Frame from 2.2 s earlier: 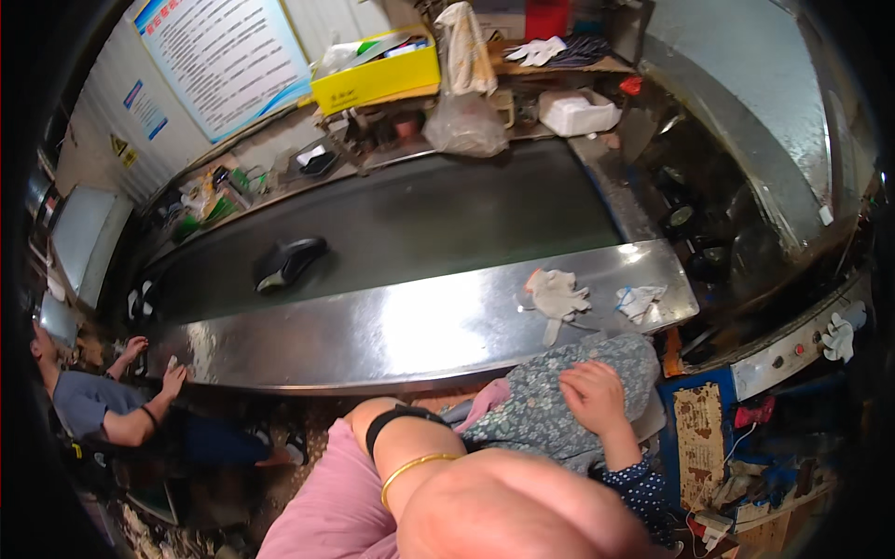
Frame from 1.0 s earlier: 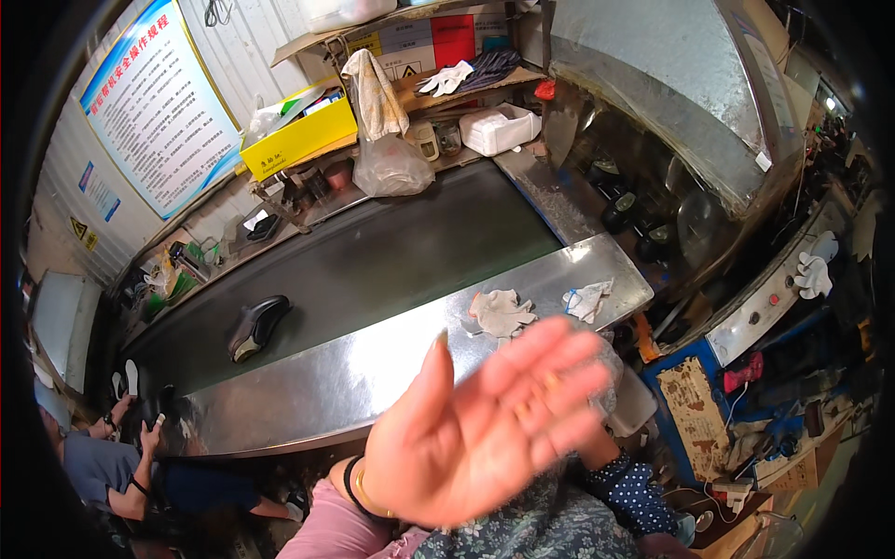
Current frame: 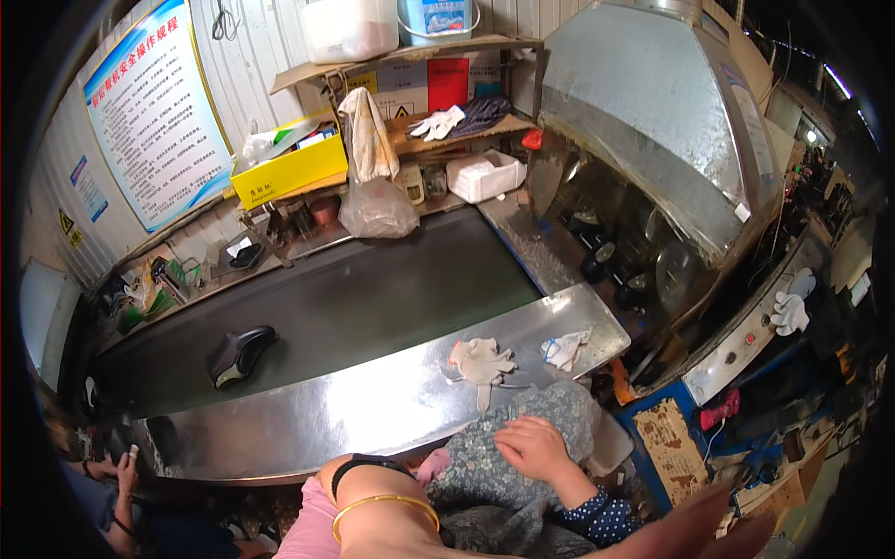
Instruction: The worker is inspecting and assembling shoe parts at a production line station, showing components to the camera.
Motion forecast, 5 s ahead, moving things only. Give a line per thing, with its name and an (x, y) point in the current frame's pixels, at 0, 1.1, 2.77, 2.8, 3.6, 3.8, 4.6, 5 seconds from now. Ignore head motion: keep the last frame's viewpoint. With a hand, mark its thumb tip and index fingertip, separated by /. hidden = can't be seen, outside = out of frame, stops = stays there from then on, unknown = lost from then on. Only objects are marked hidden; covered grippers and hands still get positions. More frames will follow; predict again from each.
black leather shoe with white insole: (240, 355) (240, 355) (453, 410) (476, 428) (591, 487) (604, 457) (586, 449) (567, 447)
left hand: outside (419, 338)/(429, 327) (455, 455)/(456, 420) (478, 470)/(478, 424) (580, 442)/(583, 409) (582, 407)/(582, 380) (537, 413)/(538, 406) (520, 455)/(511, 427)
right hand: (502, 446)/(501, 440) (509, 443)/(507, 439) (586, 378)/(591, 344) (606, 368)/(609, 333) (568, 472)/(580, 453) (603, 444)/(594, 437) (554, 457)/(575, 434) (546, 462)/(575, 436)

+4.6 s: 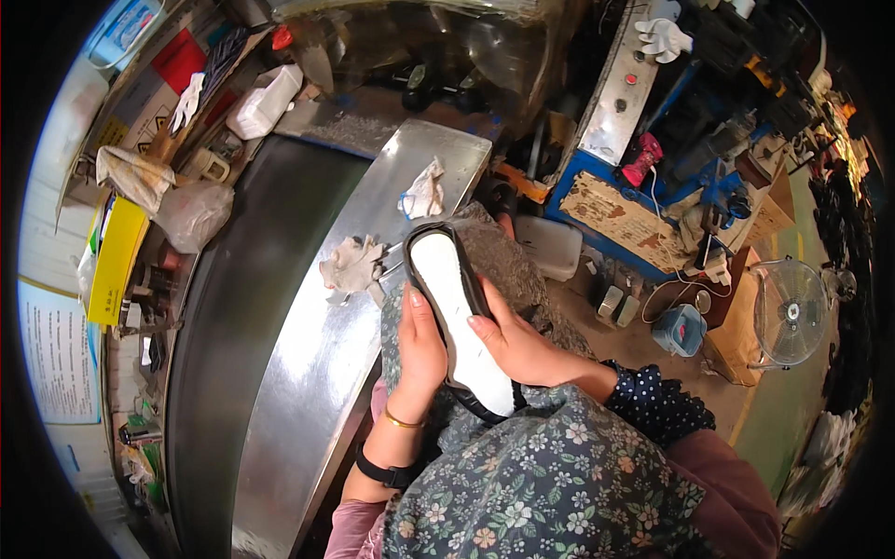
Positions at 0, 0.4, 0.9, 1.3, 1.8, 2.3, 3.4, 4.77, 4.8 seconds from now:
black leather shoe with white insole: (459, 319) (447, 321) (470, 329) (471, 329) (470, 329) (480, 333) (427, 97) stops
left hand: (417, 289)/(423, 276) (439, 339)/(414, 315) (436, 234)/(461, 238) (445, 257)/(460, 237) (445, 256)/(452, 237) (448, 249)/(457, 234) (362, 330)/(339, 316) (474, 339)/(480, 310) (473, 338)/(478, 309)
right hand: (471, 321)/(482, 278) (468, 329)/(482, 280) (513, 240)/(479, 236) (457, 242)/(441, 246) (470, 243)/(442, 239) (455, 243)/(439, 240) (406, 171)/(404, 151) (496, 300)/(496, 290) (497, 298)/(496, 288)

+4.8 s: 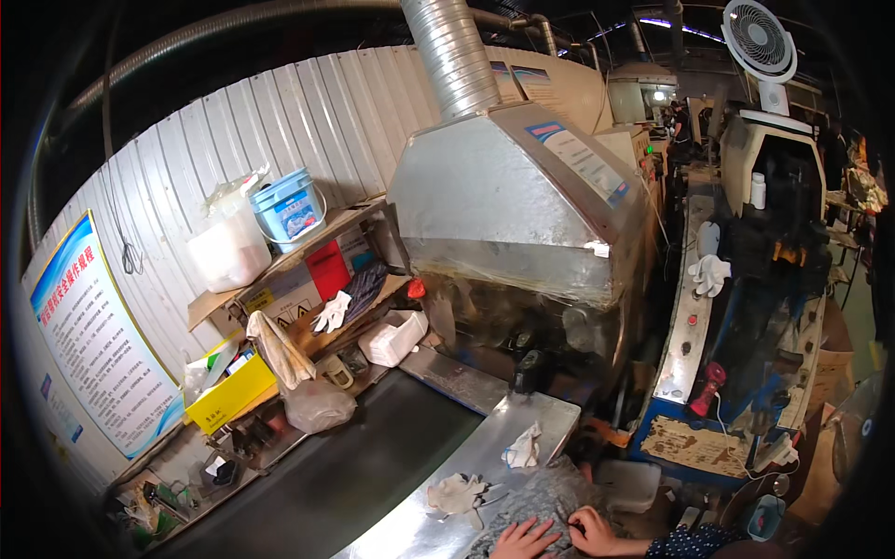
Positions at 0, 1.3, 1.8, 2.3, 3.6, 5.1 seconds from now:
left hand: (546, 554)/(554, 534) (535, 554)/(541, 536) (541, 555)/(544, 539) outside outside outside
right hand: (571, 527)/(572, 519) (560, 531)/(565, 525) (565, 529)/(571, 525) (498, 548)/(497, 543) (506, 551)/(508, 547) (509, 550)/(505, 545)

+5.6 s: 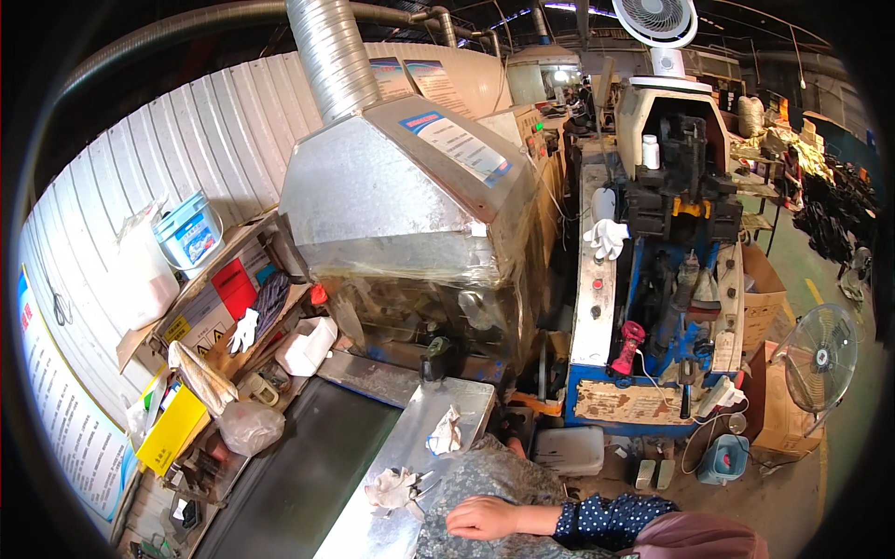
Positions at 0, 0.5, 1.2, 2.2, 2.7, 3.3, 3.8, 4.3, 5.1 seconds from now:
black leather shoe with white insole: hidden hidden hidden hidden outside outside outside outside (392, 531)
left hand: outside (447, 534)/(447, 538) (373, 518)/(380, 521) unknown
right hand: (457, 534)/(452, 529) (460, 535)/(456, 530) (459, 534)/(457, 530) (461, 524)/(458, 519) (461, 529)/(459, 526) (463, 528)/(460, 525) (463, 527)/(461, 524) (460, 526)/(456, 524) (418, 492)/(408, 446)

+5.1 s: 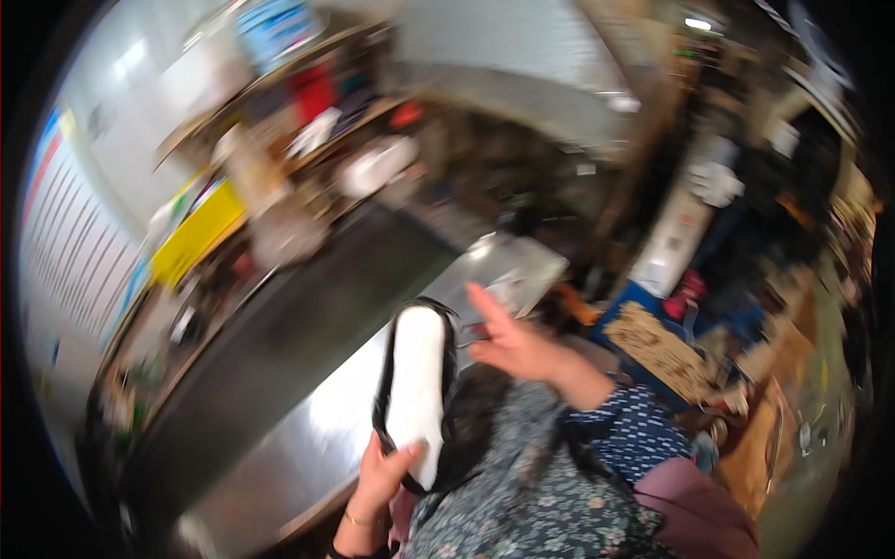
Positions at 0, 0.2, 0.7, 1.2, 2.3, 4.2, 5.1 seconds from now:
black leather shoe with white insole: (417, 391) (523, 388) (525, 415) (532, 396) (517, 402) (522, 394) (529, 407)
left hand: (413, 449)/(399, 418) (500, 434)/(467, 363) (511, 386)/(484, 341) (527, 358)/(519, 333) (493, 399)/(473, 409) (512, 344)/(519, 337) (517, 366)/(509, 336)
right hand: (470, 353)/(472, 297) (518, 331)/(520, 297) (499, 374)/(495, 341) (547, 377)/(538, 380) (524, 403)/(537, 372) (518, 341)/(505, 335) (516, 343)/(506, 335)

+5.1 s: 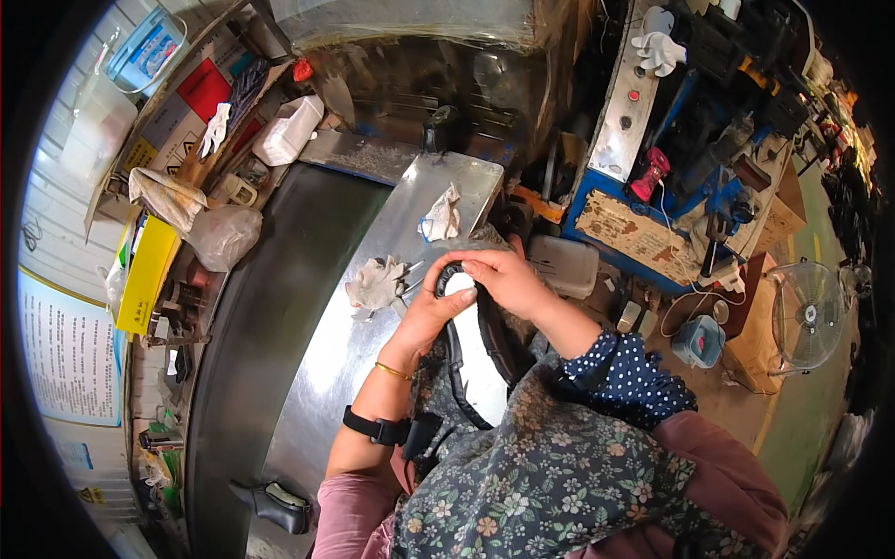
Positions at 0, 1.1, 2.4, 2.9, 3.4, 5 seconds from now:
black leather shoe with white insole: (474, 345) (496, 132) (458, 143) stops
left hand: (471, 292)/(459, 260) (387, 413)/(392, 418) (453, 490)/(454, 481) (431, 436)/(417, 414) (433, 428)/(419, 400) (355, 459)/(358, 455)
right hand: (465, 266)/(454, 260) (501, 155)/(517, 130) (431, 303)/(428, 300) (436, 301)/(432, 298) (436, 300)/(433, 296) (443, 294)/(440, 291)

